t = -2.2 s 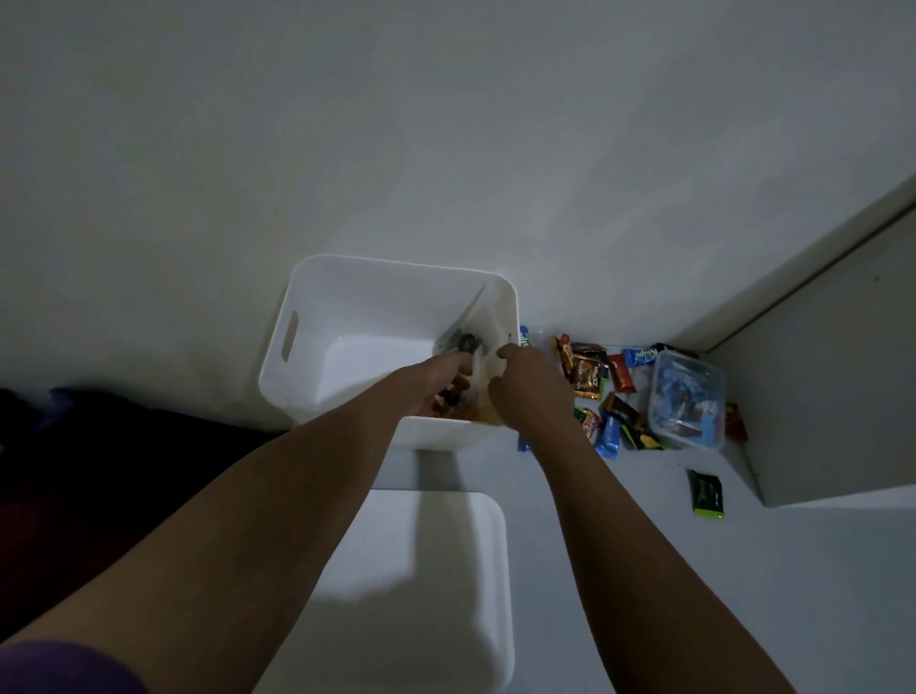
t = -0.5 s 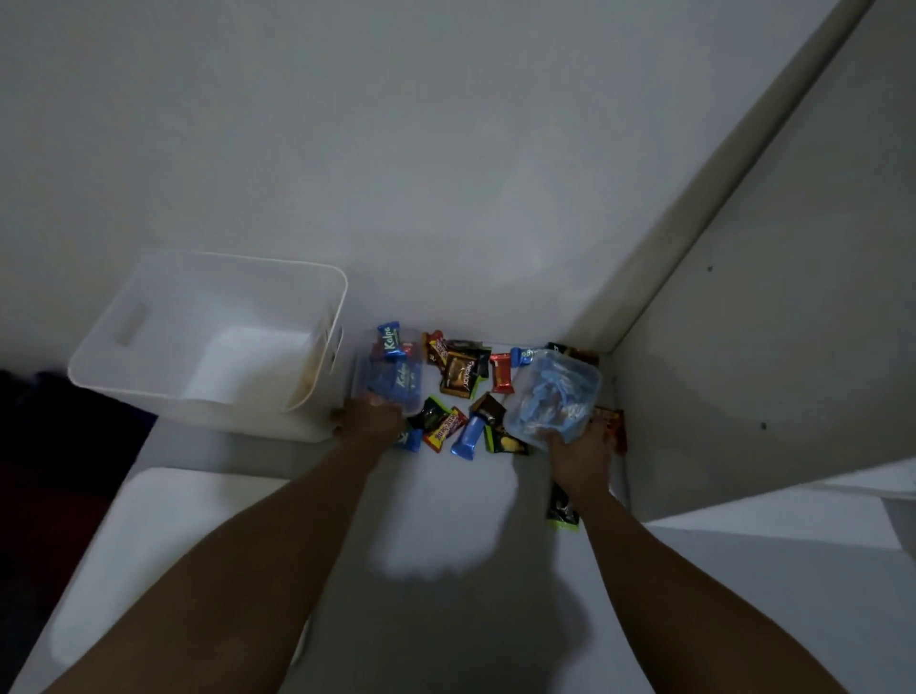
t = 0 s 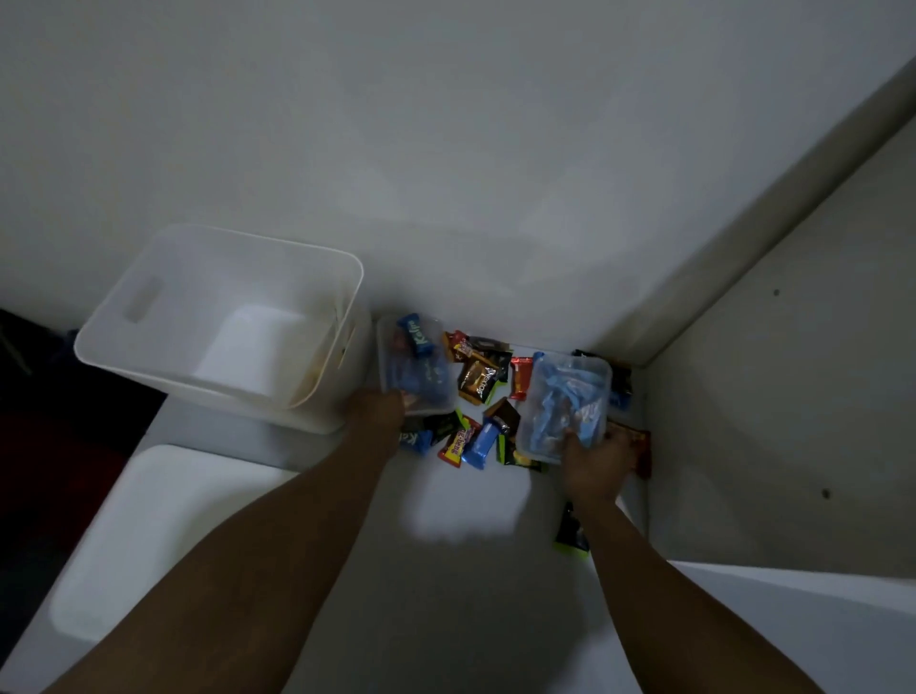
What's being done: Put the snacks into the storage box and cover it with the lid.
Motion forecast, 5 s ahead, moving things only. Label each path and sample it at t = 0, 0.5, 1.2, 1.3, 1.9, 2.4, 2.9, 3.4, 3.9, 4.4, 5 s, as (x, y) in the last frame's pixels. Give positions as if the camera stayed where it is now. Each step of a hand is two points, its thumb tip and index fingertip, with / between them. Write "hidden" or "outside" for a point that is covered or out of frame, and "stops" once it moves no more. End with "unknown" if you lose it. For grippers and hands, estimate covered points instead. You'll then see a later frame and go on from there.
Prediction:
clear tub of light blue snacks: (565, 406) (569, 404) (427, 531) (411, 563) (375, 588) (379, 519) (247, 279) (173, 286) (222, 317) (221, 330) (214, 330)
clear tub of dark blue and red snacks: (415, 366) (398, 390) (389, 571) (376, 573) hidden hidden hidden hidden (234, 366) hidden hidden
left hand: (403, 390)/(397, 395) (381, 418)/(367, 414) (359, 626)/(340, 627) (347, 642)/(334, 632) (344, 606)/(352, 595) (335, 531)/(340, 523) (159, 306)/(190, 290) (88, 307)/(83, 253) (194, 330)/(203, 299) (190, 341)/(193, 314) (191, 357)/(192, 337)
right hand: (568, 431)/(594, 436) (596, 429)/(605, 426) (481, 574)/(477, 567) (466, 602)/(463, 595) (408, 612)/(443, 589) (393, 551)/(415, 524) (268, 321)/(287, 306) (196, 305)/(238, 254) (213, 334)/(230, 298) (210, 374)/(248, 308) (200, 366)/(246, 298)

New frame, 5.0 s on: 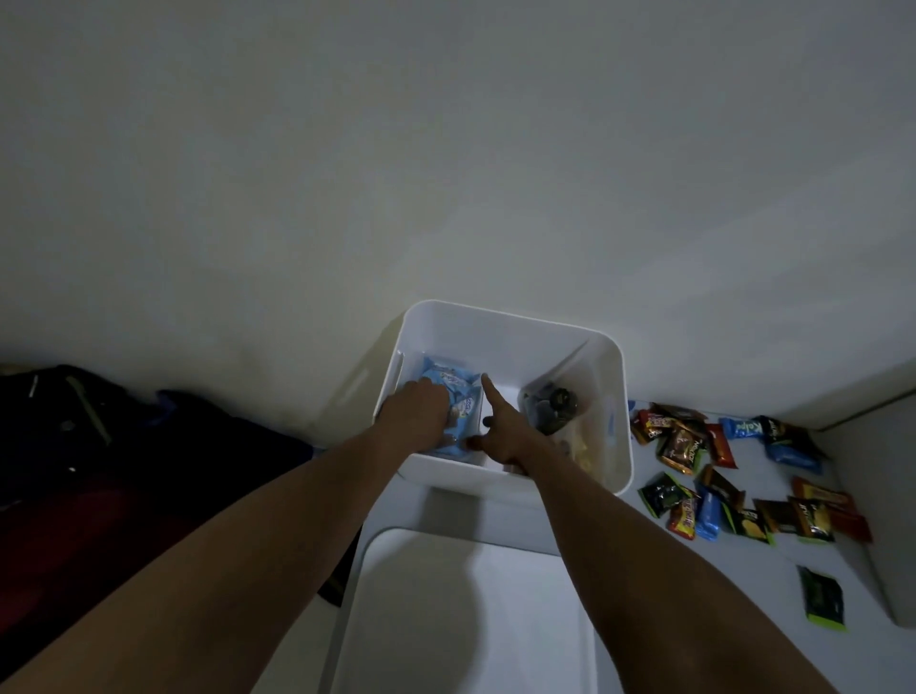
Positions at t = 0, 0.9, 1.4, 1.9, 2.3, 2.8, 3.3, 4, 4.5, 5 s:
handful of blue and brown snack packets: (693, 508) (693, 508) (693, 508) (702, 500) (687, 504) (690, 502) (707, 509) (694, 541) (687, 513) (691, 483)
handful of black, green and red snack packets: (801, 518) (801, 518) (801, 518) (776, 502) (737, 497) (727, 502) (724, 498) (719, 497) (722, 502) (743, 476)
left hand: (456, 437)/(442, 414) (776, 515)/(754, 472) (728, 605)/(693, 541) (755, 533)/(714, 474) (714, 510)/(701, 489) (711, 500)/(706, 492) (733, 485)/(708, 486) (733, 564)/(700, 525) (728, 506)/(691, 504) (707, 507)/(713, 491)
right hand: (461, 445)/(489, 373) (782, 490)/(774, 478) (819, 576)/(844, 546) (768, 512)/(785, 463) (743, 510)/(743, 468) (739, 508)/(736, 482) (741, 495)/(751, 486) (738, 493)/(746, 482) (740, 494)/(754, 489) (765, 474)/(774, 466)

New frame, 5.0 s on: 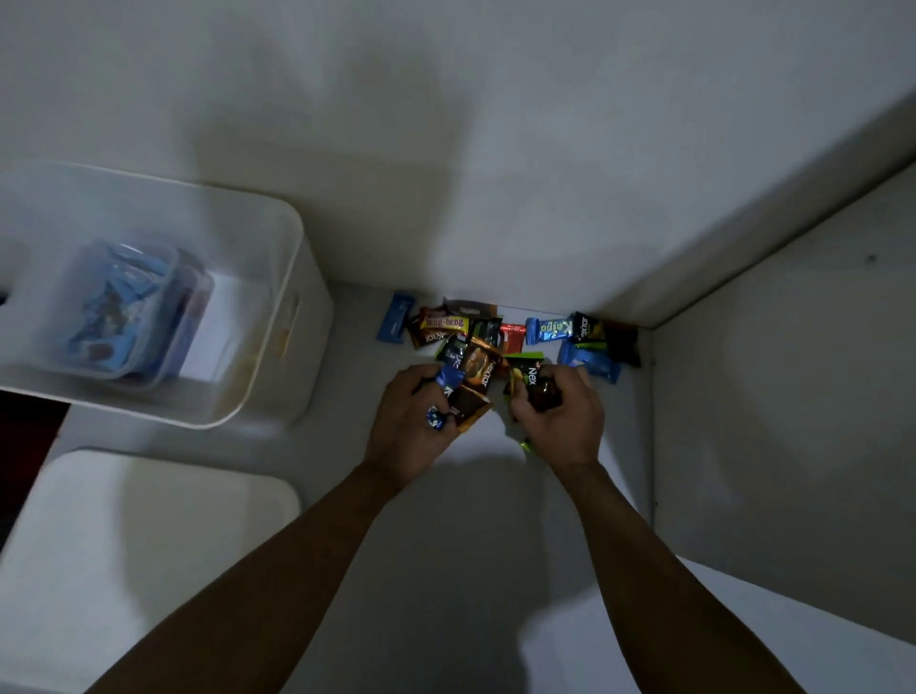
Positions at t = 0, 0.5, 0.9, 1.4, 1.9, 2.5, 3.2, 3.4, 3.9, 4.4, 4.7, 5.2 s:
blue wrapped candy: (395, 318) (395, 318) (395, 318) (395, 318) hidden hidden (388, 324) (389, 333) (384, 335) (398, 335) (400, 331) hidden
handful of blue and brown snack packets: (452, 396) (247, 281) (134, 309) (171, 351) (194, 366) stops
handful of black, green and red snack packets: (532, 386) (396, 225) (167, 243) (217, 314) (228, 315) stops
handful of dark mixed snack packets: (454, 323) (454, 323) (454, 323) (454, 323) (454, 323) (454, 323) (456, 330) (455, 337) (459, 347) (461, 355) (466, 361) (459, 355)
handful of blue, black and orange snack packets: (587, 342) (587, 342) (587, 342) (587, 342) (587, 342) (587, 342) (536, 345) (528, 349) (522, 355) (511, 369) (509, 376) (507, 384)
left hand: (446, 426)/(439, 410) (241, 322)/(191, 312) (106, 349)/(73, 335) (136, 356)/(125, 337) (128, 321)/(135, 267) (428, 367)/(428, 297) (454, 361)/(472, 325) (456, 360)/(468, 332) (463, 380)/(450, 339) (455, 369)/(466, 348) (485, 382)/(477, 335) (462, 366)/(457, 340)
right hand: (516, 388)/(534, 379) (343, 236)/(382, 223) (68, 240)/(119, 251) (88, 230)/(173, 231) (143, 193)/(179, 217) (526, 339)/(542, 334) (491, 381)/(529, 319) (472, 388)/(508, 319) (474, 395)/(502, 325) (506, 377)/(500, 349) (506, 376)/(504, 353) (491, 378)/(502, 359)

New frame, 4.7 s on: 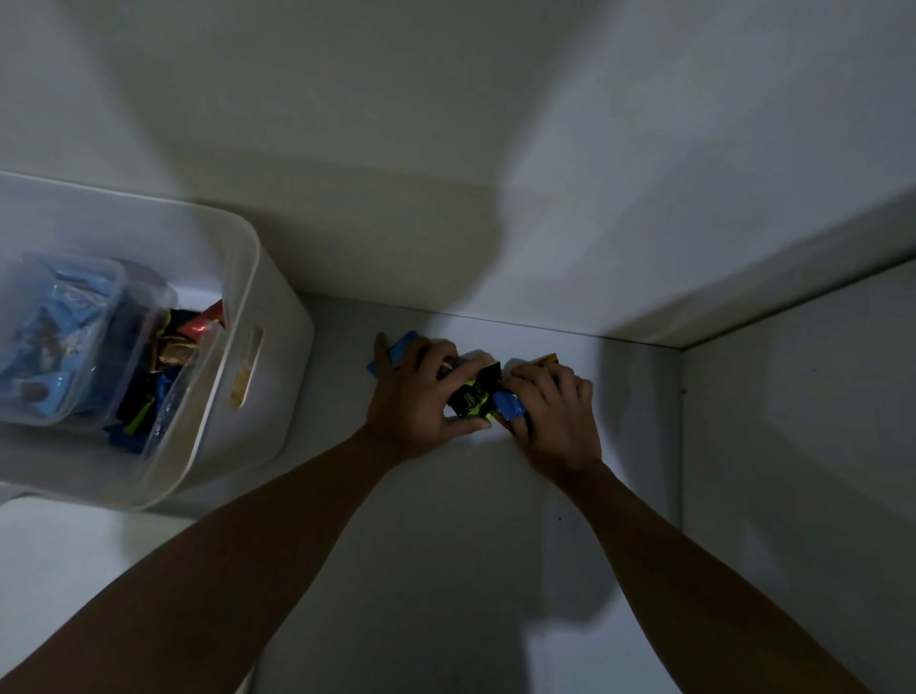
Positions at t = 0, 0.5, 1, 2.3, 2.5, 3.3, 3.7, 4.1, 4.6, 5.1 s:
white box lid: (79, 575) (79, 575) (79, 575) (79, 575) (79, 575) (79, 575) (79, 575) (79, 575) (97, 643) (96, 638)
handful of dark mixed snack packets: (467, 388) (459, 379) (452, 366) outside outside (77, 390) stops
handful of blue, black and orange snack packets: (515, 399) (513, 407) (518, 383) (133, 215) (134, 229) (145, 395) stops
left hand: (487, 415)/(478, 358) (462, 394)/(456, 363) (453, 378)/(451, 350) outside outside outside outside outside outside outside
right hand: (512, 405)/(510, 379) (495, 409)/(507, 385) (515, 387)/(515, 367) (1, 238)/(21, 232) (29, 256)/(50, 261) (2, 243)/(68, 225) outside/(3, 396) outside/(114, 687) outside outside/(215, 686)

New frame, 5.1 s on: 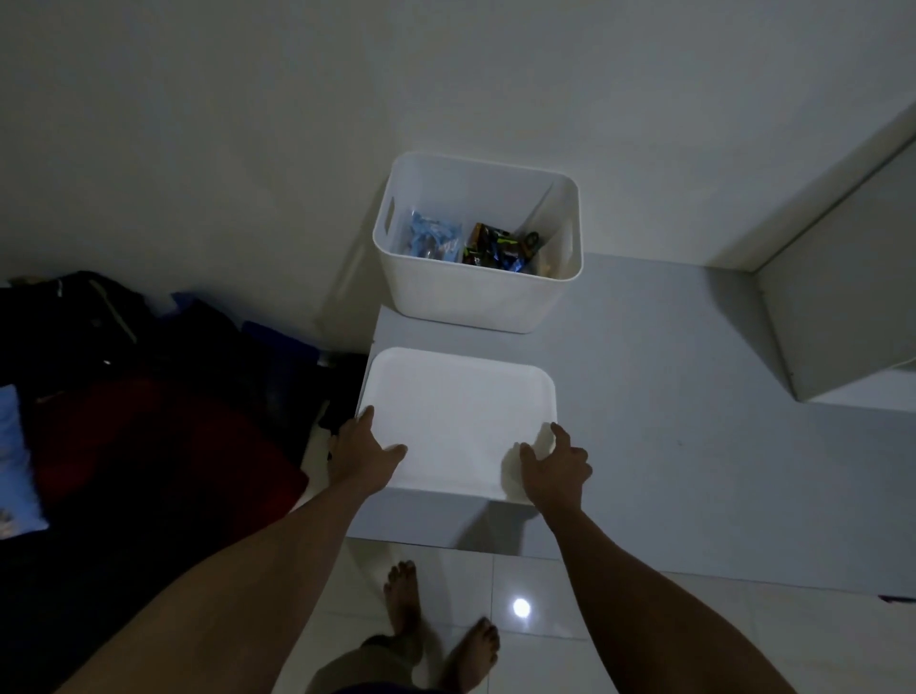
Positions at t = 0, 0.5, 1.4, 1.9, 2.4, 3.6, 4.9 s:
white box lid: (458, 424) (482, 400) (469, 258) (477, 229) (483, 235) (483, 257) (482, 286)
left hand: (408, 444)/(367, 406) (427, 447)/(388, 409) (412, 291)/(365, 249) (421, 235)/(384, 203) (433, 232)/(397, 204) (450, 257)/(404, 213) (423, 154)/(409, 189)
right hand: (524, 442)/(556, 427) (550, 445)/(591, 430) (524, 291)/(576, 273) (520, 238)/(566, 232) (550, 237)/(577, 236) (578, 259)/(591, 249) (569, 178)/(573, 211)

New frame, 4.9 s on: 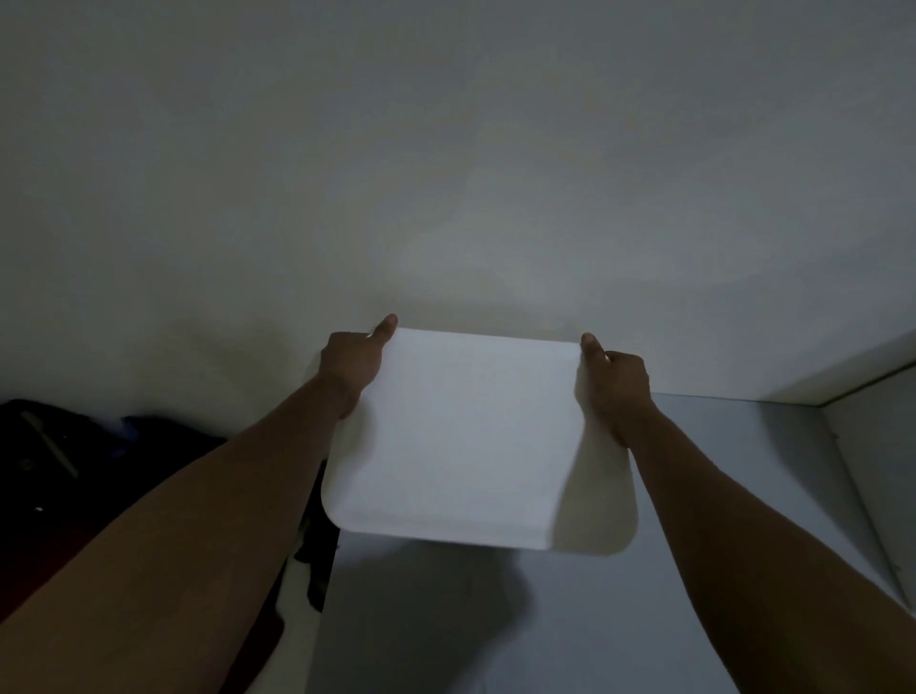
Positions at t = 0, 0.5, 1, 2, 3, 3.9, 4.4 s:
white storage box: (453, 591) (453, 591) (453, 591) (453, 591) (491, 592) (707, 658) (733, 595)
white box lid: (479, 438) (484, 440) (488, 442) (486, 443) (484, 443) (643, 476) (644, 437)
left hand: (393, 314)/(376, 358) (470, 374)/(450, 325) (471, 418)/(451, 363) (464, 495)/(433, 393) (404, 446)/(359, 402) (588, 503)/(499, 422) (595, 464)/(504, 398)
right hand: (587, 336)/(595, 380) (604, 335)/(585, 370) (614, 334)/(597, 365) (519, 463)/(538, 426) (577, 451)/(616, 408) (765, 504)/(794, 470) (761, 454)/(778, 423)

